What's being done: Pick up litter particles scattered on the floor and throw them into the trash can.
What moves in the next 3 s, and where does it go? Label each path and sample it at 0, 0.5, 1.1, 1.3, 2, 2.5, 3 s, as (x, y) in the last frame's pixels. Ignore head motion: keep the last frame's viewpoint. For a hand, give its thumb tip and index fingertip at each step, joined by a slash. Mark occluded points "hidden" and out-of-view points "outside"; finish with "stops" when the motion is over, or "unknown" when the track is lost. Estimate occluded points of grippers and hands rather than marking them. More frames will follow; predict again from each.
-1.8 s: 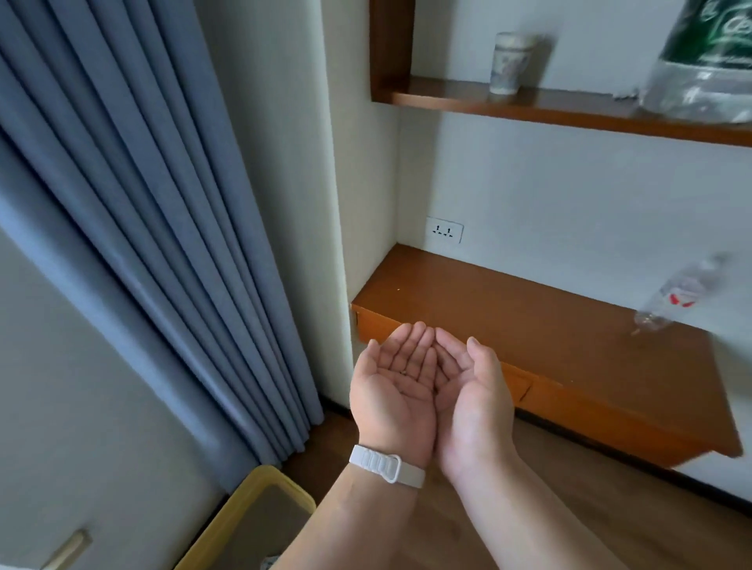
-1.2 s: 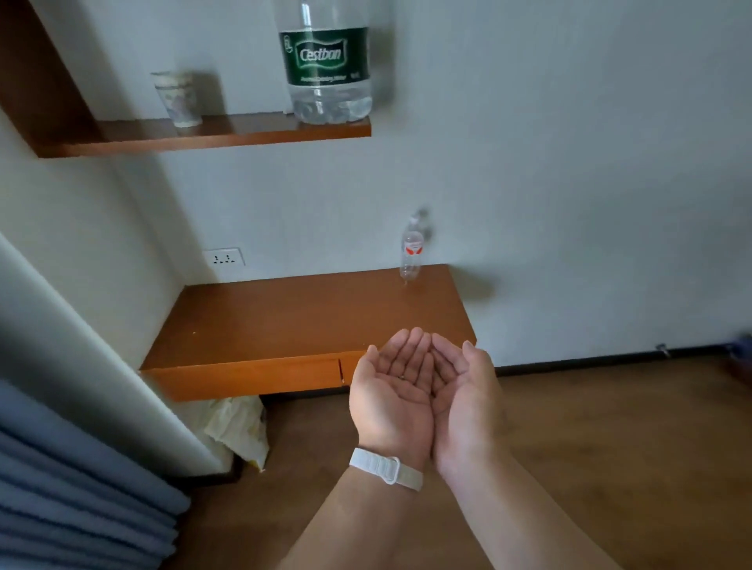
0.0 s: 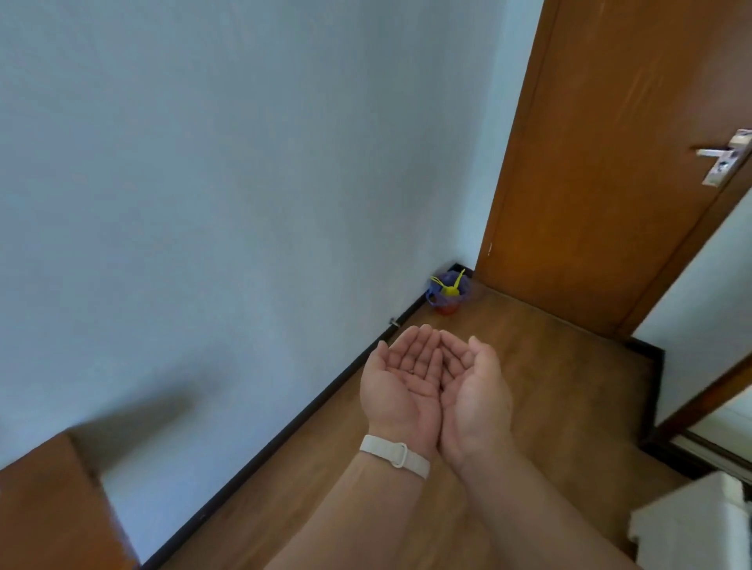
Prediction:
small gray litter particles: (404, 380) (433, 282) (503, 217) (518, 203) (508, 171) (484, 177) (473, 208)
left hand: (391, 342)/(427, 331) (426, 254)/(454, 248) (497, 197)/(515, 196) (512, 185)/(530, 184) (504, 159)/(518, 157) (480, 167)/(491, 166) (469, 203)/(477, 199)
right hand: (470, 339)/(435, 332) (487, 252)/(463, 247) (542, 195)/(523, 191) (556, 183)/(537, 180) (535, 148)/(522, 149) (507, 155)/(495, 155) (488, 200)/(478, 201)

